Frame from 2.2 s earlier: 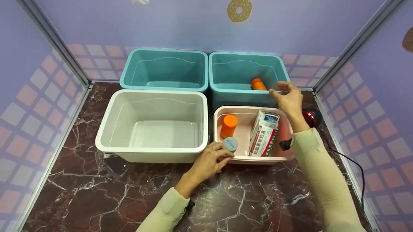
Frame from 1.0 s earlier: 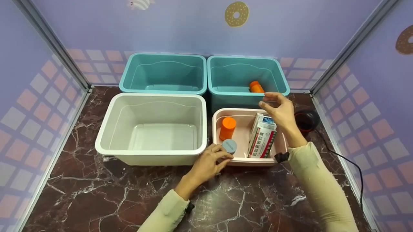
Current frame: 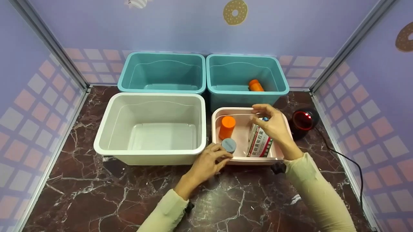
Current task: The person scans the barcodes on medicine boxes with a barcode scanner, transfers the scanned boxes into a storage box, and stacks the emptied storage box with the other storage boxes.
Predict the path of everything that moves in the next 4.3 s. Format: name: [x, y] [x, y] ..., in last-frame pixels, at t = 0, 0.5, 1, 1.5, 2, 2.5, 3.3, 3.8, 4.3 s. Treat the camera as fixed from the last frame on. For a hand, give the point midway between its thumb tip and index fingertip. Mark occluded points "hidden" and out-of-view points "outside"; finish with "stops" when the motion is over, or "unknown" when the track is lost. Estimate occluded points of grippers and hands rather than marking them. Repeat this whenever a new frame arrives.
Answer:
right hand: [249, 110] [242, 120] [239, 126] [235, 132] [232, 138] [230, 142] [226, 145] [227, 143] [231, 137]

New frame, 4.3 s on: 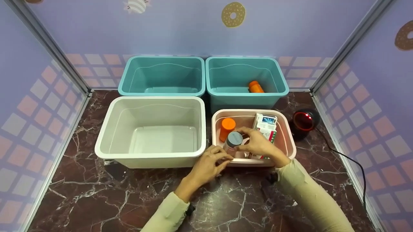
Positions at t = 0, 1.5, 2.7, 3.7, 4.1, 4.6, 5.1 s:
medicine bottle with gray cap and white label: [232, 144] [247, 130] [270, 124] [291, 119] [299, 117] [305, 118] [307, 119]
right hand: [231, 138] [248, 123] [272, 117] [294, 112] [302, 110] [308, 110] [309, 112]

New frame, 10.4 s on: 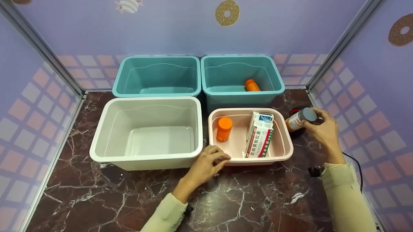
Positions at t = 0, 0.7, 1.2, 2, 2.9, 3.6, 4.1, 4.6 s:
right hand: [304, 112] [305, 110] [307, 109] [307, 109] [307, 112] [309, 113] [309, 114] [314, 112]

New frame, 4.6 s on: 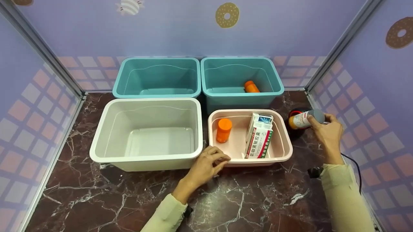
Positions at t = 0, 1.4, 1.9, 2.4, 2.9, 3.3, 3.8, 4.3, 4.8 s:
medicine bottle with gray cap and white label: [306, 119] [304, 115] [302, 112] [297, 107] [293, 101] [290, 97] [287, 93] [285, 89] [281, 84]
right hand: [313, 113] [309, 109] [307, 105] [303, 101] [299, 95] [296, 90] [292, 86] [289, 83] [286, 77]

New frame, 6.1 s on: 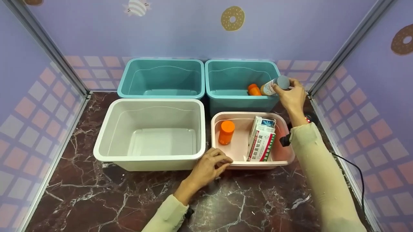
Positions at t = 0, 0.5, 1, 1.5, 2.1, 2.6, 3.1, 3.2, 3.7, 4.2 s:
medicine bottle with gray cap and white label: [274, 86] [271, 87] [268, 88] [266, 89] hidden hidden hidden hidden hidden hidden
right hand: [278, 80] [272, 81] [267, 83] [266, 83] [269, 85] [267, 87] [267, 90] [266, 91] [263, 95] [257, 100]

